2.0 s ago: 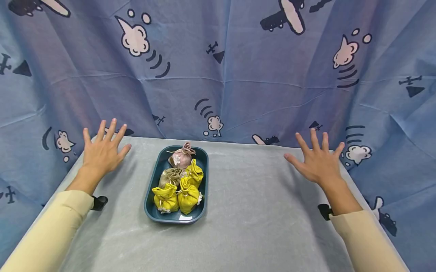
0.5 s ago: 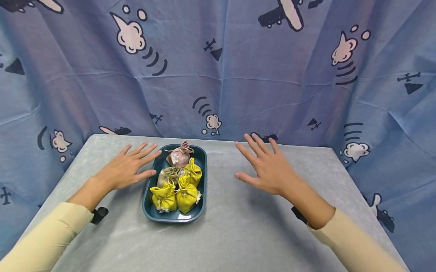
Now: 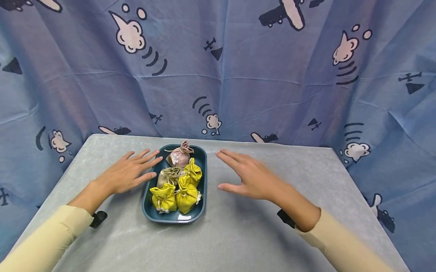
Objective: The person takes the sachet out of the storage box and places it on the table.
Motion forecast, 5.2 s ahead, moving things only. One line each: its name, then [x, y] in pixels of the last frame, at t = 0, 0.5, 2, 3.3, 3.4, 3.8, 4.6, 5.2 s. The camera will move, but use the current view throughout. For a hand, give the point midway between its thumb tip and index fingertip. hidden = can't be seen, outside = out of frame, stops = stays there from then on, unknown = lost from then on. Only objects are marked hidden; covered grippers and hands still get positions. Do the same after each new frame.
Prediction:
yellow drawstring sachet: [187, 196] [187, 196] [187, 196] [185, 201] [185, 201] [187, 201] [193, 183] [217, 167]
right hand: [224, 169] [204, 175] [186, 184] [184, 188] [185, 187] [188, 184] [199, 164] [225, 148]

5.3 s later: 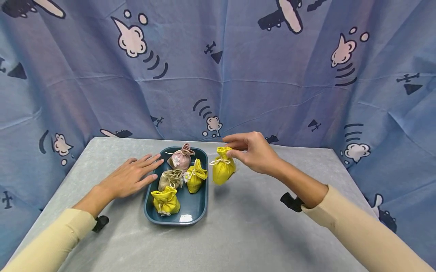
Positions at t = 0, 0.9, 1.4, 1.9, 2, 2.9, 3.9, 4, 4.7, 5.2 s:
yellow drawstring sachet: [223, 167] [248, 167] stops
right hand: [231, 149] [259, 151] [260, 154] [257, 150] [253, 150] [194, 174] [172, 187] [171, 188] [168, 195] [170, 195]

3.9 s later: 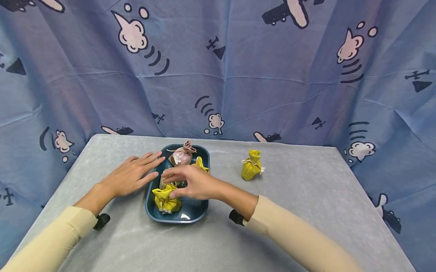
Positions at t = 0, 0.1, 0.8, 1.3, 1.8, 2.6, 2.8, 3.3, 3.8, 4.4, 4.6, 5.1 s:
yellow drawstring sachet: [168, 200] [168, 200] [166, 203] [167, 204] [173, 204] [192, 182] [200, 176] [220, 166] [230, 164] stops
right hand: [173, 186] [172, 187] [169, 193] [171, 194] [178, 189] [196, 165] [205, 160] [225, 150] [238, 149] [238, 154] [238, 156] [234, 157]

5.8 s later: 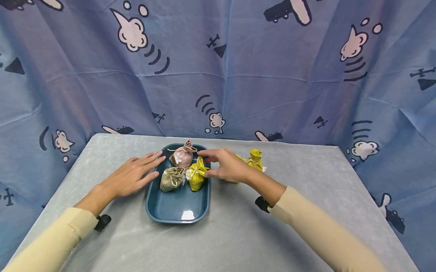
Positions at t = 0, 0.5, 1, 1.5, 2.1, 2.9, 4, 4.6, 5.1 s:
yellow drawstring sachet: [197, 176] [197, 176] [193, 176] [194, 178] [195, 178] [201, 169] [223, 180] [222, 188] [221, 190]
right hand: [208, 164] [200, 167] [197, 167] [200, 170] [203, 168] [210, 155] [234, 165] [231, 173] [229, 178]

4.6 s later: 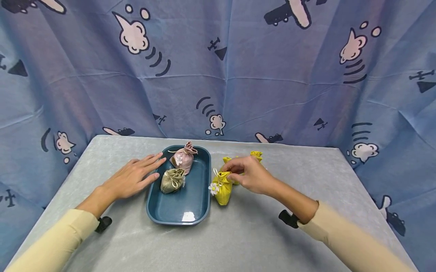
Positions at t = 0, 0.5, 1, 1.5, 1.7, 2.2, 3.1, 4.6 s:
olive-beige drawstring sachet: [172, 181] [172, 181] [172, 181] [172, 181] [172, 181] [172, 181] [171, 181] [191, 180]
right hand: [232, 175] [230, 179] [223, 172] [200, 168] [192, 167] [180, 170] [179, 174] [198, 165]

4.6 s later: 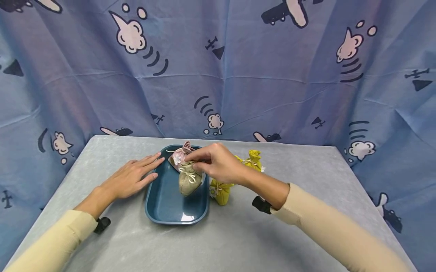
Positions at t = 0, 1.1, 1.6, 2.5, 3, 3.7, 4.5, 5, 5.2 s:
olive-beige drawstring sachet: [189, 180] [239, 158] [250, 169] [245, 188] [245, 188] [242, 191] stops
right hand: [196, 165] [252, 142] [263, 154] [255, 175] [254, 175] [226, 150] [197, 136] [190, 136] [191, 137]

